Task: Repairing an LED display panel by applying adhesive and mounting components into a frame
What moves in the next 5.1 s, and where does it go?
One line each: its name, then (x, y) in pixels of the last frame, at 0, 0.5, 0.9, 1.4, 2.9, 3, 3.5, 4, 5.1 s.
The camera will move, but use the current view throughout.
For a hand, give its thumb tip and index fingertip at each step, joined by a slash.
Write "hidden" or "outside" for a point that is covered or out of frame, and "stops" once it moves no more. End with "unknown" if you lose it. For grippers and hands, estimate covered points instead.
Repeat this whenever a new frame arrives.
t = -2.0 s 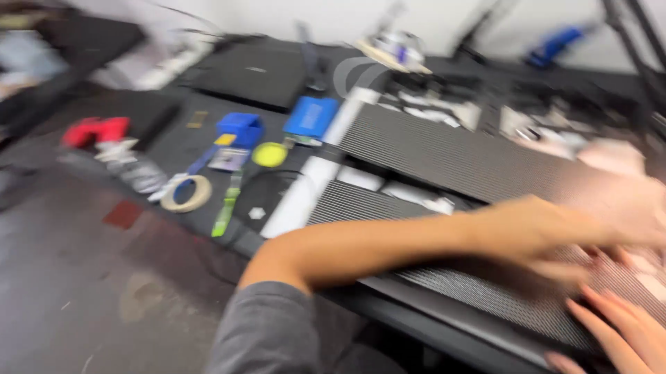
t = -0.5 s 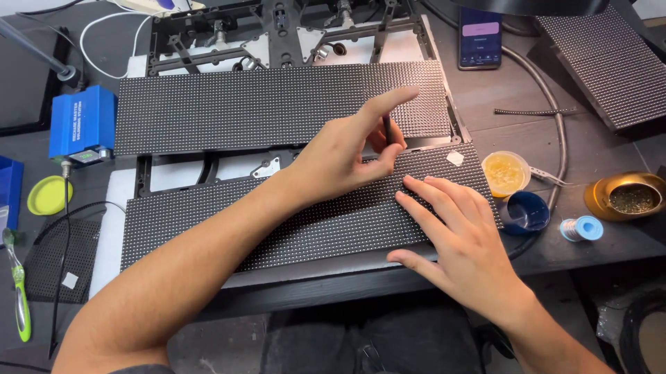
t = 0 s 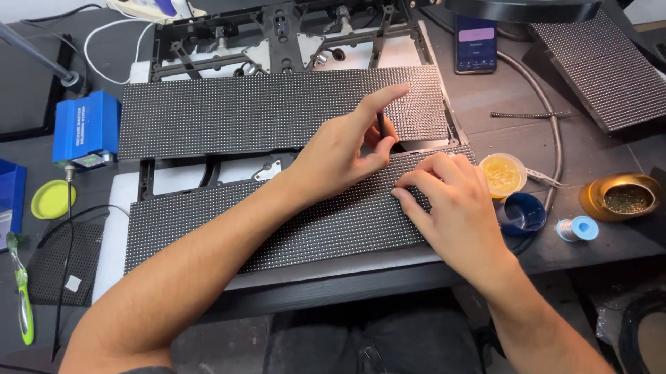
black precision screwdriver with magenta cap: (381, 124) (385, 130) (391, 138) (392, 128) (395, 134) (395, 127) (389, 138) (386, 136) (363, 111)
left hand: (388, 145)/(405, 91) (389, 149)/(412, 91) (393, 152)/(423, 103) (395, 143)/(419, 94) (407, 151)/(419, 105) (395, 143)/(419, 95) (401, 148)/(414, 106) (391, 148)/(409, 99) (376, 121)/(373, 69)
right hand: (396, 192)/(401, 189) (395, 182)/(401, 185) (395, 183)/(402, 180) (416, 187)/(422, 188) (430, 206)/(431, 184) (421, 200)/(420, 177) (400, 167)/(398, 165) (393, 164)/(406, 162) (389, 162)/(399, 160)

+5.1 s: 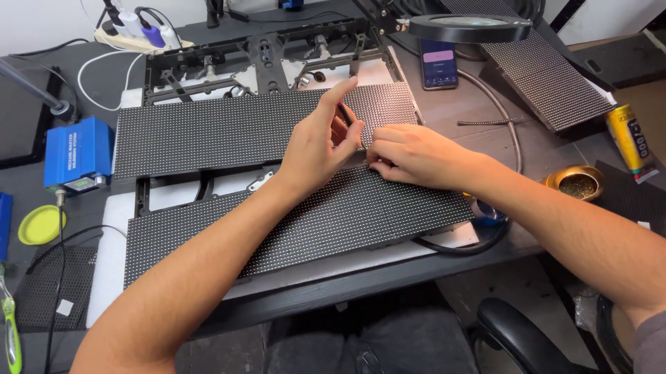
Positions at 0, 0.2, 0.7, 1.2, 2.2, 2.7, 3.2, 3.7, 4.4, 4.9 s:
black precision screwdriver with magenta cap: (347, 117) (346, 118) (339, 114) (338, 114) (360, 132) (363, 135) (362, 138) (348, 121) (356, 127) (408, 117)
left hand: (358, 126)/(353, 81) (357, 126)/(352, 82) (350, 123)/(345, 79) (352, 124)/(346, 80) (367, 141)/(376, 102) (373, 145)/(380, 105) (374, 147)/(378, 100) (359, 128)/(355, 87) (367, 137)/(363, 92) (417, 130)/(424, 88)
right hand: (372, 162)/(381, 160) (374, 162)/(383, 158) (374, 165)/(377, 154) (378, 163)/(373, 160) (384, 165)/(385, 161) (382, 164)/(383, 160) (378, 165)/(382, 160) (371, 166)/(374, 166) (495, 145)/(505, 158) (505, 207)/(502, 198)

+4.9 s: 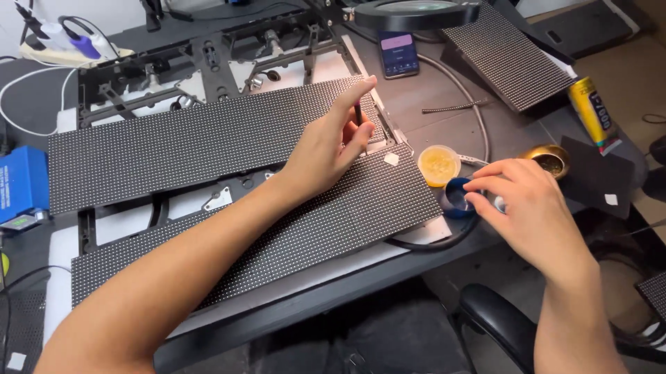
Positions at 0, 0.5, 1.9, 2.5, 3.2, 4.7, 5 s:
left hand: (370, 129)/(371, 84) (362, 131)/(367, 92) (371, 144)/(375, 94) (375, 139)/(382, 91) (372, 131)/(377, 93) (364, 137)/(374, 92) (360, 127)/(350, 70)
right hand: (471, 199)/(467, 190) (373, 261)/(375, 241) (380, 250)/(376, 235) stops

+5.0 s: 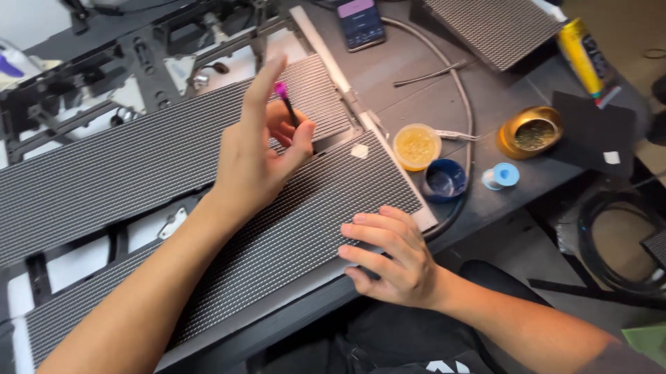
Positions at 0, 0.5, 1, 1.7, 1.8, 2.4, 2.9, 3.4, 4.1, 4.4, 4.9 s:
black precision screwdriver with magenta cap: (292, 114) (326, 151) (318, 154) (466, 172) (464, 174) (369, 68) (316, 87) (324, 96) (343, 103) (343, 96) (343, 106)
left hand: (307, 126)/(277, 60) (321, 167)/(316, 155) (327, 160)/(310, 155) (459, 181)/(437, 173) (460, 180)/(436, 176) (392, 69)/(404, 50) (338, 98)/(307, 32) (345, 111)/(320, 42) (362, 121)/(365, 66) (348, 115)/(362, 59) (362, 125)/(361, 76)
right hand: (349, 269)/(343, 251) (347, 270)/(338, 251) (375, 277)/(361, 253) (412, 266)/(373, 233) (405, 263)/(369, 242) (362, 261)/(353, 247) (350, 257)/(341, 244) stops

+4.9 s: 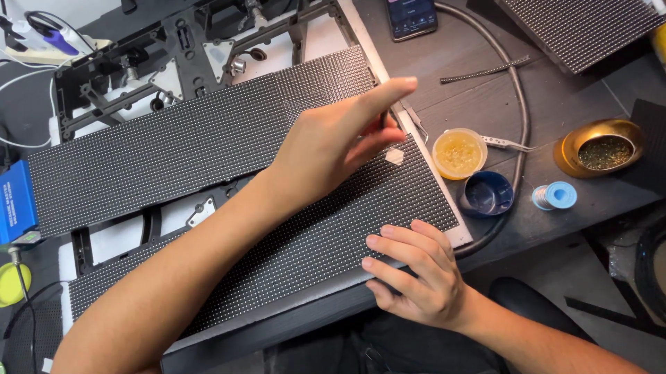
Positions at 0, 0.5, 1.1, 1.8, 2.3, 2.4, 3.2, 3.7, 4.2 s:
black precision screwdriver with magenta cap: (383, 118) (387, 110) (386, 112) (378, 112) (366, 108) (376, 128) (446, 147) (516, 144) (380, 63)
left hand: (402, 140)/(408, 87) (394, 123)/(415, 69) (399, 126)/(413, 71) (388, 128)/(400, 74) (366, 116)/(384, 58) (380, 139)/(380, 121) (440, 171)/(422, 154) (508, 154)/(485, 153) (402, 79)/(360, 3)
right hand: (373, 280)/(364, 262) (372, 281)/(364, 263) (373, 280)/(364, 262) (373, 280)/(365, 262) (374, 281)/(365, 263) (373, 282)/(365, 264) (381, 281)/(375, 265) (387, 283)/(379, 265) (374, 277)/(368, 260)

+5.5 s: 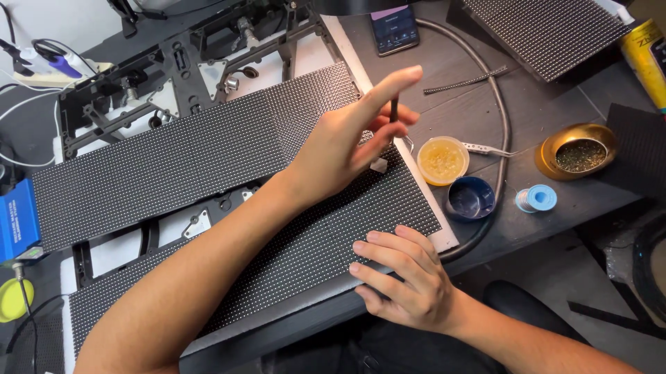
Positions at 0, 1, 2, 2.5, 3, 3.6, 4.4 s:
black precision screwdriver with magenta cap: (394, 111) (390, 112) hidden hidden hidden (390, 111) (406, 138)
left hand: (402, 129)/(412, 75) (405, 136)/(408, 75) (366, 155)/(357, 146) unknown

